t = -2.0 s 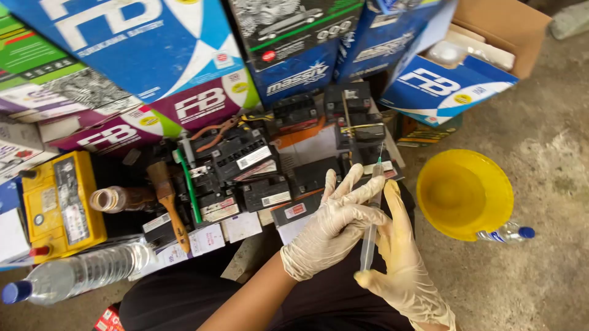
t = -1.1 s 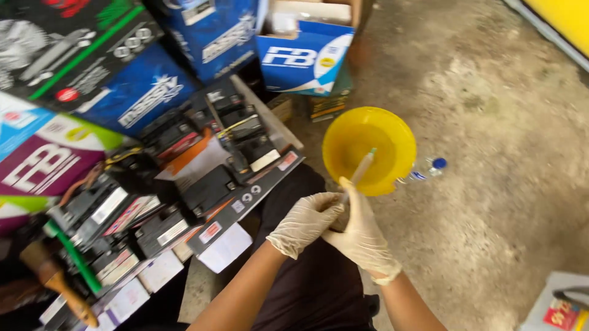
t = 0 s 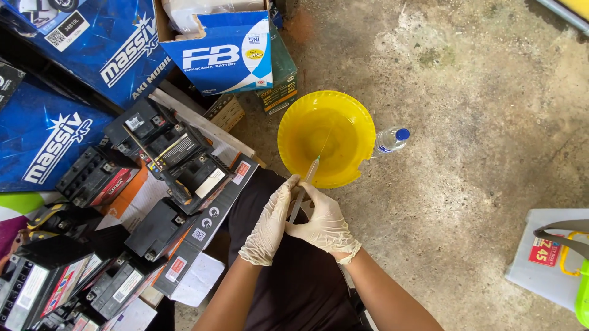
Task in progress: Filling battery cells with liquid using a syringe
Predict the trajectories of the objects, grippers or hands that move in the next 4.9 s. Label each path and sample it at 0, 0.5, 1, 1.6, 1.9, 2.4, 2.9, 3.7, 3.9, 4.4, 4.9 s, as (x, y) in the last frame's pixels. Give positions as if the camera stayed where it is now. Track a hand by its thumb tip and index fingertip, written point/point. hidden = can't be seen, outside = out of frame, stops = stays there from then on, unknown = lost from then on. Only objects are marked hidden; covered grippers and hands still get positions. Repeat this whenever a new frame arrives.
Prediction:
left hand: (291, 190)/(302, 178) (303, 196)/(294, 178) (301, 192)/(296, 185) (279, 175)/(299, 172) (279, 176)/(301, 175) (267, 175)/(304, 180) (261, 175)/(299, 182) (258, 173)/(295, 183) (258, 172)/(295, 182) (260, 173)/(294, 184) (264, 172)/(294, 184)
right hand: (280, 222)/(292, 185) (284, 232)/(298, 174) (305, 201)/(329, 177) (314, 174)/(303, 171) (314, 175)/(307, 178) (310, 171)/(296, 173) (308, 174)/(295, 176) (305, 175)/(291, 175) stops

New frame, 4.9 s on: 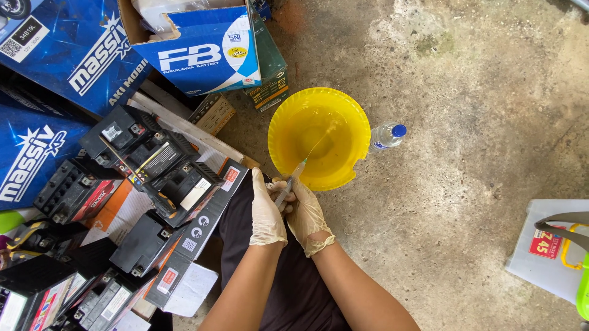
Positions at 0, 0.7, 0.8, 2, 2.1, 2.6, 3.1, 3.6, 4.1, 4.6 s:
left hand: (253, 172)/(285, 184) (255, 169)/(282, 184) (256, 169)/(282, 184) (260, 167)/(282, 185) (258, 167)/(283, 185) (278, 194)/(286, 177) (284, 195)/(288, 178) (290, 189)/(291, 179) (255, 174)/(287, 184) (251, 176)/(285, 186)
right hand: (293, 176)/(279, 177) (292, 179)/(281, 177) (291, 178)/(281, 177) (291, 176)/(279, 177) (292, 176)/(279, 177) (296, 169)/(287, 176) (298, 169)/(288, 174) (299, 168)/(291, 175) (291, 176)/(284, 179) (298, 175)/(291, 168)

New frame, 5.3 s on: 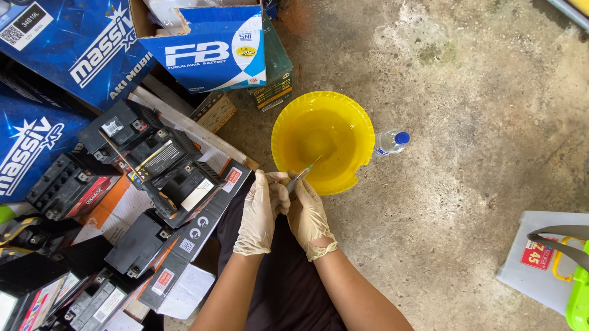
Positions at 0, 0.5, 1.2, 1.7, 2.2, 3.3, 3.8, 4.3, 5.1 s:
left hand: (256, 172)/(284, 175) (254, 172)/(273, 185) (262, 170)/(276, 191) (257, 166)/(275, 194) (274, 179)/(292, 191) (264, 168)/(277, 179) (274, 173)/(282, 185) (286, 181)/(284, 175) (283, 183)/(285, 175)
right hand: (296, 181)/(289, 172) (292, 183)/(284, 173) (295, 190)/(288, 178) (287, 207)/(292, 174) (283, 192)/(273, 180) (279, 198)/(268, 179) (280, 197)/(272, 175) (279, 218)/(284, 171) (278, 206)/(284, 178)

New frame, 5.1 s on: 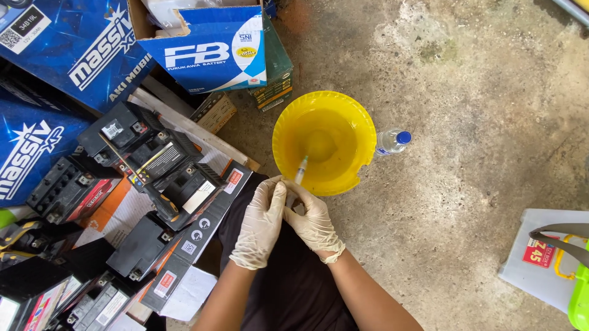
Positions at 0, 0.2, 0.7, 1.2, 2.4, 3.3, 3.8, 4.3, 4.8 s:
large clear syringe with green-hub needle: (296, 182) (298, 180) (296, 183) (299, 186) (297, 190) (295, 190) (294, 193) (256, 228) outside
left hand: (282, 188)/(284, 181) (288, 189)/(281, 177) (295, 202)/(287, 190) (271, 184)/(271, 177) (295, 199)/(292, 190) (293, 201)/(291, 195) (293, 201)/(290, 196) (195, 261)/(195, 227) outside
right hand: (278, 211)/(283, 183) (275, 201)/(283, 180) (272, 211)/(282, 179) (274, 208)/(278, 186) (284, 202)/(280, 198) (283, 202)/(277, 202) (280, 203)/(275, 203) (250, 250)/(240, 232) outside

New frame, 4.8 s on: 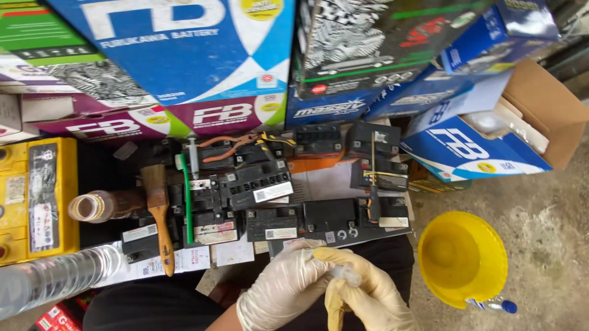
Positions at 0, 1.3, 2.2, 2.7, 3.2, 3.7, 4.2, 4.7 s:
large clear syringe with green-hub needle: (335, 270) (286, 154) (276, 173) (282, 173) (280, 176) (277, 167) (274, 164) (273, 159)
left hand: (328, 279)/(336, 270) (288, 176)/(297, 161) (281, 191)/(286, 172) (286, 191)/(293, 172) (285, 192)/(291, 175) (285, 187)/(289, 170) (285, 184)/(288, 163) (278, 179)/(291, 170)
right hand: (337, 289)/(321, 255) (287, 151)/(279, 137) (271, 178)/(261, 166) (273, 176)/(265, 169) (275, 181)/(264, 171) (270, 163)/(265, 154) (266, 156)/(263, 148) (266, 154)/(262, 147)

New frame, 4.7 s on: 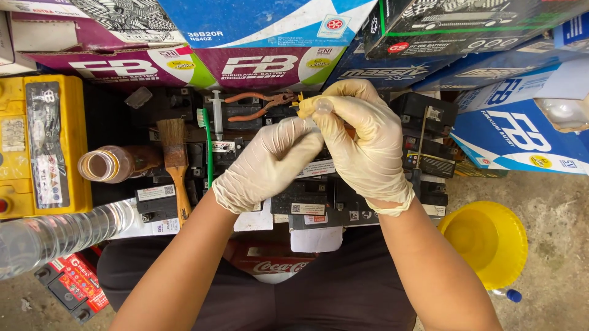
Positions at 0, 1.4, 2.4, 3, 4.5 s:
large clear syringe with green-hub needle: (316, 121) (329, 137) (323, 133) (322, 133) (369, 127)
left hand: (316, 146)/(331, 136) (325, 129)/(349, 121) (318, 129)/(342, 111) (319, 133)/(336, 111) (342, 146)/(362, 143)
right hand: (310, 113)/(308, 104) (315, 123)/(304, 117) (316, 115)/(312, 106) (316, 114)/(309, 106) (387, 105)/(381, 93)

